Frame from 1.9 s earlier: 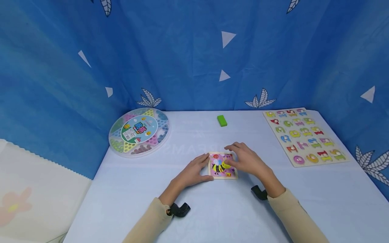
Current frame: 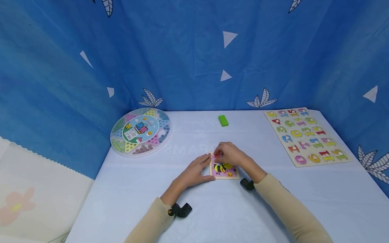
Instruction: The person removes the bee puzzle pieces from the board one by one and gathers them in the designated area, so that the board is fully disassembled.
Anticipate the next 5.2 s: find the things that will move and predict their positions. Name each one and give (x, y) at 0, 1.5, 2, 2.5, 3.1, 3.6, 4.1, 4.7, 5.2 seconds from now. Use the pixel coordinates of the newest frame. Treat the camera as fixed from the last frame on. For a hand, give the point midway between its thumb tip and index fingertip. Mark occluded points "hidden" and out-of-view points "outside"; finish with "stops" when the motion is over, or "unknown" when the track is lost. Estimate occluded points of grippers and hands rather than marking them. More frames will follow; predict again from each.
pink puzzle piece with red flower: (217, 157) (217, 156) (217, 156) (216, 156) (216, 156) (216, 157) (217, 156) (229, 155) (240, 156)
right hand: (214, 160) (214, 160) (214, 160) (214, 160) (215, 160) (215, 160) (217, 159) (230, 158) (241, 158)

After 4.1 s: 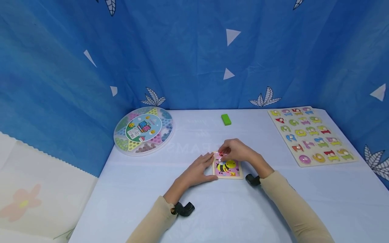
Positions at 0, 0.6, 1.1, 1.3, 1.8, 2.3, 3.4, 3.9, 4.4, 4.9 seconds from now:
pink puzzle piece with red flower: (219, 155) (232, 154) (243, 155) (245, 156) (246, 157) (245, 156) (245, 156) hidden hidden hidden
right hand: (219, 158) (233, 157) (244, 157) (246, 158) (247, 158) (246, 159) (241, 157) (230, 157) (225, 158) (225, 160)

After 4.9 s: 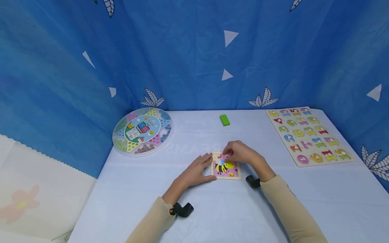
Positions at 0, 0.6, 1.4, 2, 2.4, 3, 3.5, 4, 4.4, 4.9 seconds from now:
pink puzzle piece with blue wing tip: (225, 157) (225, 158) (224, 157) (225, 157) (224, 157) (224, 156) (229, 157) (234, 157) (239, 156) (244, 155)
right hand: (224, 160) (224, 160) (224, 160) (224, 160) (224, 159) (225, 159) (229, 160) (235, 160) (240, 159) (245, 157)

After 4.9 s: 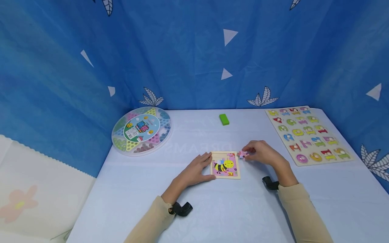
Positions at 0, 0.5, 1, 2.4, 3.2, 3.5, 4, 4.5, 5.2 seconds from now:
pink puzzle piece with blue wing tip: (244, 154) (250, 154) (254, 155) hidden hidden hidden hidden hidden hidden
right hand: (244, 157) (251, 157) (256, 157) (237, 156) (231, 159) stops

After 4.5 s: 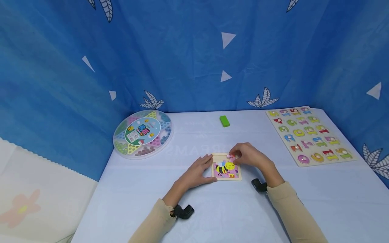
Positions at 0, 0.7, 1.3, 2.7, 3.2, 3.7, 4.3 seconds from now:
pink puzzle piece with bee antennae: (232, 158) (233, 159) (233, 158) (248, 157) (254, 156) (262, 156) (268, 158)
right hand: (231, 161) (232, 162) (233, 162) (249, 159) (256, 158) (264, 158) (269, 159)

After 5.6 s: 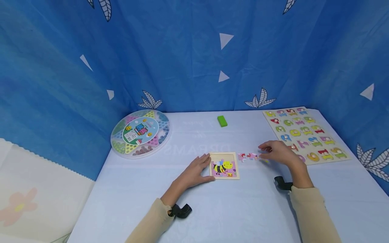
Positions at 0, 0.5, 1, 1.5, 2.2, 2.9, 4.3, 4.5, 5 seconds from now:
right hand: (260, 154) (244, 156) (227, 160) (216, 165) stops

